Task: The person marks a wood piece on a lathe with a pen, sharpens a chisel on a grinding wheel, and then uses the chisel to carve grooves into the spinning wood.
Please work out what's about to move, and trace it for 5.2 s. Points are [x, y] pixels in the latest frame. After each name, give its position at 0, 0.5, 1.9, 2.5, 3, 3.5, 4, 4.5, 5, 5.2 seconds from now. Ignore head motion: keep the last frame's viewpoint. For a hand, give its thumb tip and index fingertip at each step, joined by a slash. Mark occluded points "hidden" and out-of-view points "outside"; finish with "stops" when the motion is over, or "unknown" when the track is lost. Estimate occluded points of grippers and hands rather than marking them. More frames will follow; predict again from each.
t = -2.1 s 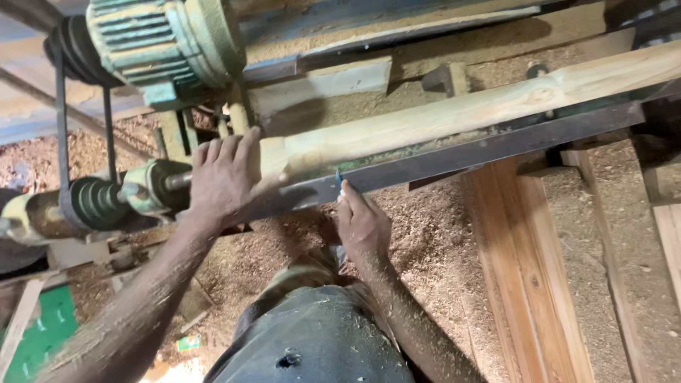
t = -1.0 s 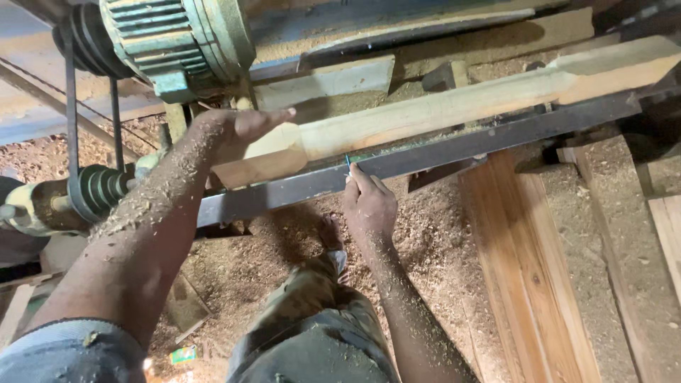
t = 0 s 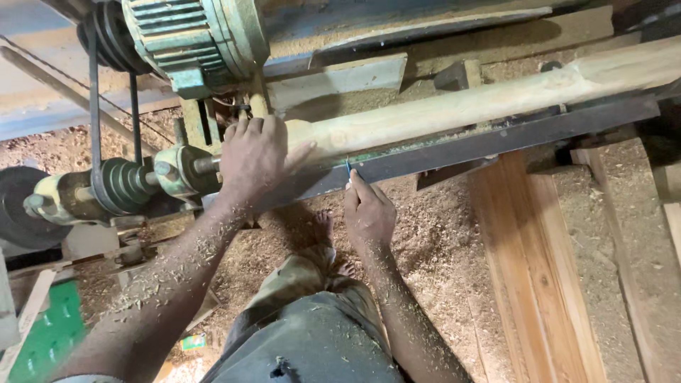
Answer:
long pale wood workpiece: [468, 107] [468, 107] [463, 114] [470, 106] [469, 108] [469, 108] [453, 105] [427, 78] stops
white pen with blue tip: [349, 179] [350, 174] [349, 177] [342, 174] [341, 178] [341, 178] [339, 178] [293, 272] outside outside
left hand: [311, 143]/[270, 116] [310, 148]/[271, 120] [300, 123]/[273, 143] [313, 142]/[273, 127] [306, 129]/[278, 141] [314, 142]/[280, 97] [293, 110]/[291, 132] [252, 316]/[257, 301] outside outside
right hand: [352, 184]/[355, 170] [353, 179]/[358, 165] [351, 185]/[356, 172] [345, 182]/[349, 168] [343, 181]/[348, 167] [343, 183]/[348, 169] [341, 186]/[345, 168] [295, 295]/[290, 272] outside outside

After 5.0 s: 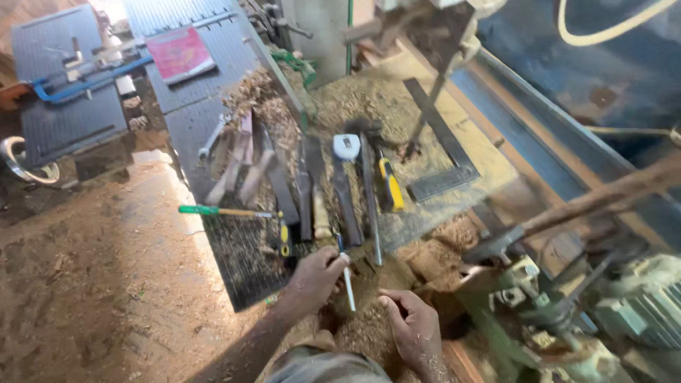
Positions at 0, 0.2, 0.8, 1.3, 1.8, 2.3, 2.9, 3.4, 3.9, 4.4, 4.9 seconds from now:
white pen with blue tip: [346, 274] [309, 199] [290, 141] stops
dark chisel with round metal handle: [346, 204] [348, 194] [349, 201] [339, 192] [337, 165] stops
dark pointed steel chisel: [304, 197] [304, 197] [304, 197] [304, 197] [306, 172] [319, 167] [395, 242] [471, 324] outside outside outside
left hand: [345, 260]/[340, 271] [306, 177]/[298, 184] [317, 156]/[335, 157] [291, 176]/[290, 174] [284, 169]/[285, 169] [277, 163]/[281, 164] [368, 184]/[376, 181] [463, 246]/[469, 231] [641, 363]/[672, 314] outside outside
right hand: [385, 299]/[387, 293] [350, 223]/[359, 212] [352, 230]/[356, 213] [342, 212]/[354, 194] [300, 189]/[309, 170] [315, 178]/[325, 175] [391, 268]/[395, 255] [482, 367]/[462, 318] outside outside outside

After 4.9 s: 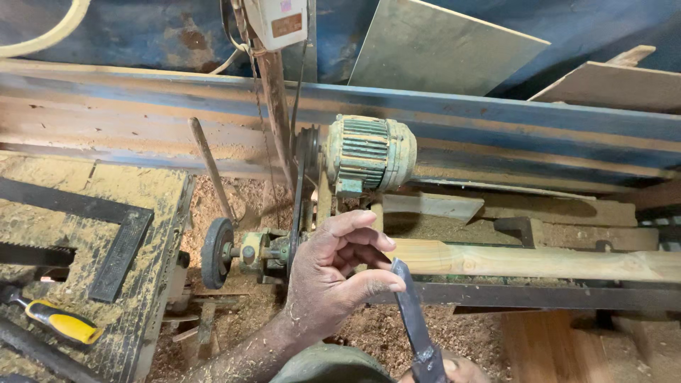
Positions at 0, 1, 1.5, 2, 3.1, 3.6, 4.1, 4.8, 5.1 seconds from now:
dark pointed steel chisel: [422, 346] [434, 352] [421, 304] [383, 322] [258, 312] [154, 324] [157, 290] [176, 271] [180, 270]
left hand: [392, 283]/[374, 217] [424, 292]/[412, 238] outside [288, 93]/[294, 67] [216, 271]/[228, 262] [175, 302]/[189, 305] [164, 289]/[181, 288] [180, 277]/[184, 279] [178, 276]/[184, 279]
right hand: [444, 365]/[417, 378] [458, 357]/[412, 341] [420, 311]/[400, 297] [384, 319]/[367, 312] [271, 309]/[282, 280] [172, 326]/[187, 302] [180, 287]/[174, 286] [202, 274]/[194, 276] [206, 275]/[202, 277]

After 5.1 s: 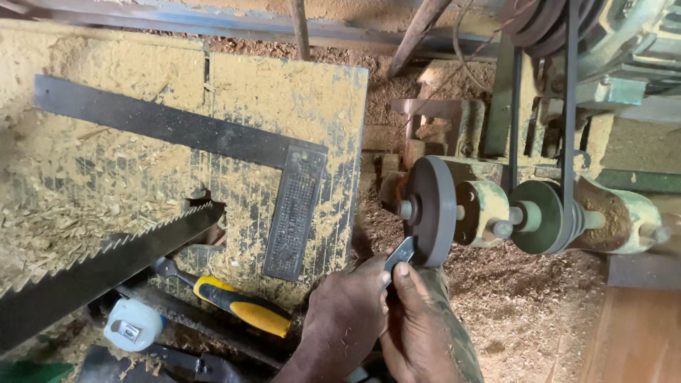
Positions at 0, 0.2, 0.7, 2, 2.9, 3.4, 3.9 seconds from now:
dark pointed steel chisel: [387, 274] [388, 275] [390, 278] [387, 281] [382, 297] [381, 284] [383, 279]
left hand: [386, 283]/[385, 281] [387, 281]/[388, 277] [386, 284]/[385, 286] [383, 287]/[382, 283] [375, 322]/[377, 305] [384, 291]/[377, 272] [382, 284]/[379, 272]
right hand: [403, 269]/[389, 266] [406, 272]/[389, 266] [406, 274]/[391, 270] [404, 279]/[393, 274] [377, 299]/[377, 288] [399, 276]/[381, 268] [400, 276]/[385, 272]

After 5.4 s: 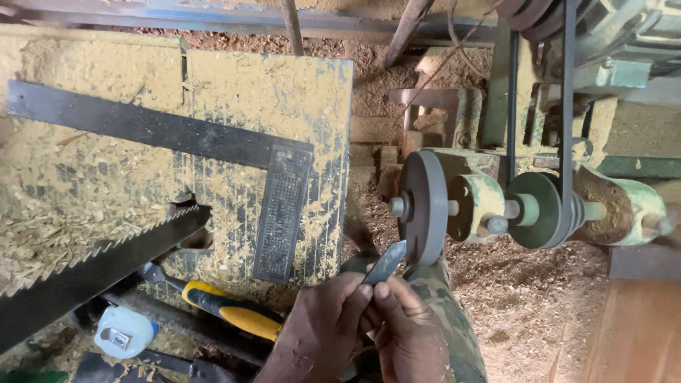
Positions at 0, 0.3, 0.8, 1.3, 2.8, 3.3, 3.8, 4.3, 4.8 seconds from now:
dark pointed steel chisel: [371, 281] [374, 278] [381, 281] [381, 281] outside outside [367, 323] [370, 276] [373, 271]
left hand: [367, 285]/[371, 293] [367, 283]/[371, 294] [377, 284]/[382, 292] [374, 289]/[379, 279] outside outside [366, 331]/[380, 330] [369, 277]/[375, 297] [368, 276]/[374, 271]
right hand: [385, 289]/[372, 277] [390, 280]/[375, 270] [393, 283]/[378, 280] [394, 285]/[379, 278] outside outside [366, 330]/[369, 300] [379, 280]/[368, 261] [382, 279]/[370, 259]

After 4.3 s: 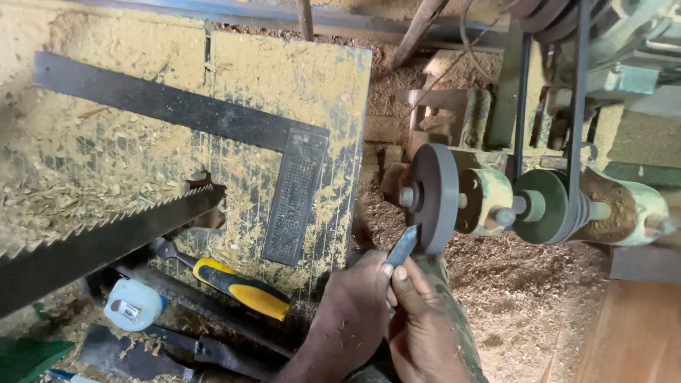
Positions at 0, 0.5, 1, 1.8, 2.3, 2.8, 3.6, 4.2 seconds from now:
dark pointed steel chisel: [389, 266] [392, 261] [389, 261] [388, 262] [392, 258] [405, 322] hidden outside
left hand: [390, 265]/[395, 285] [390, 265]/[395, 261] [385, 268]/[383, 267] [385, 257]/[381, 267] [389, 257]/[388, 264] [405, 325]/[425, 326] unknown
right hand: [398, 270]/[387, 252] [400, 269]/[388, 251] [396, 272]/[387, 250] [402, 271]/[393, 253] [404, 268]/[392, 249] [408, 330]/[409, 301] unknown

